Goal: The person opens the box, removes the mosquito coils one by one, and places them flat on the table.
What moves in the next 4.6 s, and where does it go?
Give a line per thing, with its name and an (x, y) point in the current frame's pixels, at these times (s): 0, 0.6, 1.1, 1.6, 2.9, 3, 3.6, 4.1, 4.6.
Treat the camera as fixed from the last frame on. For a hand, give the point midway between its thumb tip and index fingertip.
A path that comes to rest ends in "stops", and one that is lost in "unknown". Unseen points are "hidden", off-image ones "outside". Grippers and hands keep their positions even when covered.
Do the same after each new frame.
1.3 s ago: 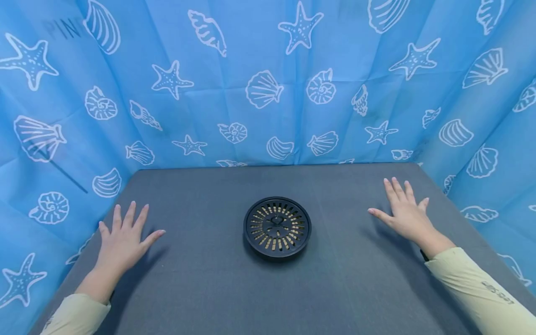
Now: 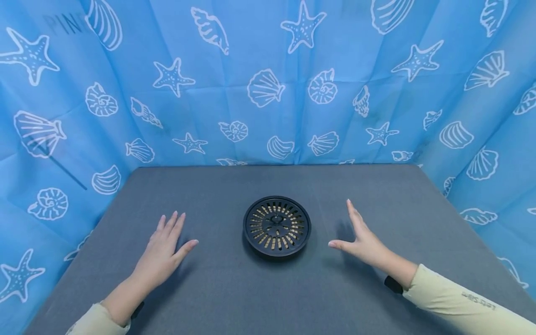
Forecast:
left hand: (195, 227) (222, 228) (245, 225) (267, 218) (282, 215) stops
right hand: (344, 219) (323, 225) (314, 224) (308, 227) unknown

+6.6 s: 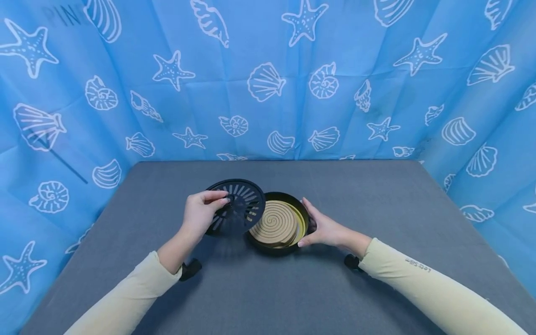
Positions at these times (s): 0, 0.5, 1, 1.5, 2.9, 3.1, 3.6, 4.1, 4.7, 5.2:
black round slotted lid: (232, 207) (212, 207) (202, 207) (194, 209) (189, 219) stops
left hand: (232, 195) (211, 195) (202, 196) (195, 199) (187, 205) (192, 199) (234, 203) (250, 213) stops

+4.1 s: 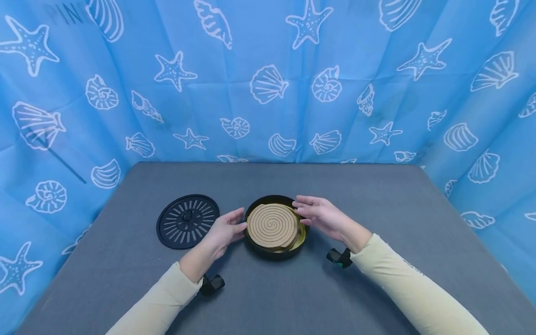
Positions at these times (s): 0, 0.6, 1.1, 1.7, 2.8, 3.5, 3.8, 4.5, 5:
tan spiral mosquito coil: (272, 225) (272, 225) (272, 225) (270, 225) (271, 227) (273, 226) (273, 226) (287, 211) (300, 191)
right hand: (303, 204) (298, 205) (298, 202) (294, 204) (293, 203) (286, 208) (288, 211) (307, 198) (322, 182)

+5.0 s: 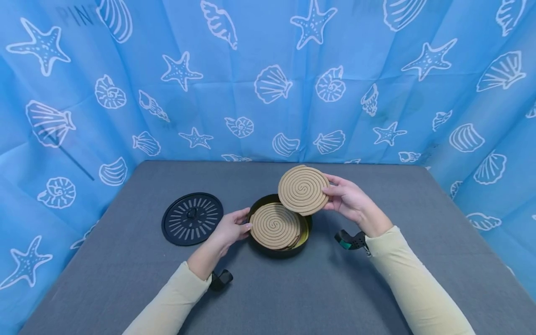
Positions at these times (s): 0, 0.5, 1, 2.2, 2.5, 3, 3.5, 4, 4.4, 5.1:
tan spiral mosquito coil: (303, 190) (313, 178) (317, 177) (315, 179) stops
right hand: (326, 181) (336, 173) (339, 174) (335, 181) (339, 183) (348, 186) (355, 187) (346, 188) (328, 194) (309, 205)

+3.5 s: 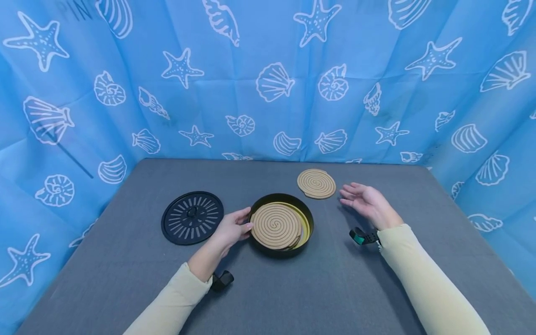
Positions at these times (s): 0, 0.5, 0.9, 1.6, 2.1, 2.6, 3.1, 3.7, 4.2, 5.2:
tan spiral mosquito coil: (276, 225) (276, 225) (276, 225) (276, 225) (276, 226) (276, 225) (277, 225) (276, 224) (277, 225) (297, 211)
right hand: (357, 187) (347, 188) (329, 194) (310, 204) (308, 205) (307, 201) (295, 205) (292, 206) (293, 213) (316, 200)

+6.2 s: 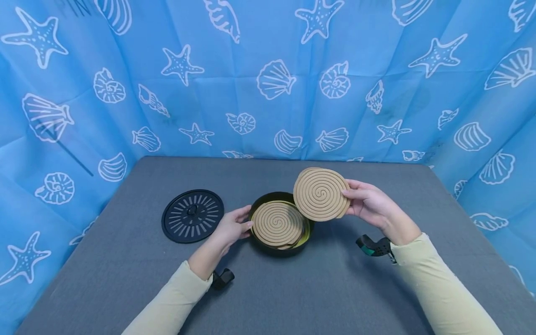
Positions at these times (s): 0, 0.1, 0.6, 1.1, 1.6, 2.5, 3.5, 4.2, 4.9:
tan spiral mosquito coil: (322, 195) (325, 193) (345, 182) (360, 175) (371, 173) (371, 174) (366, 177) (365, 181) (363, 184)
right hand: (343, 185) (346, 183) (367, 174) (384, 171) (394, 171) (393, 174) (385, 177) (394, 185) (403, 194)

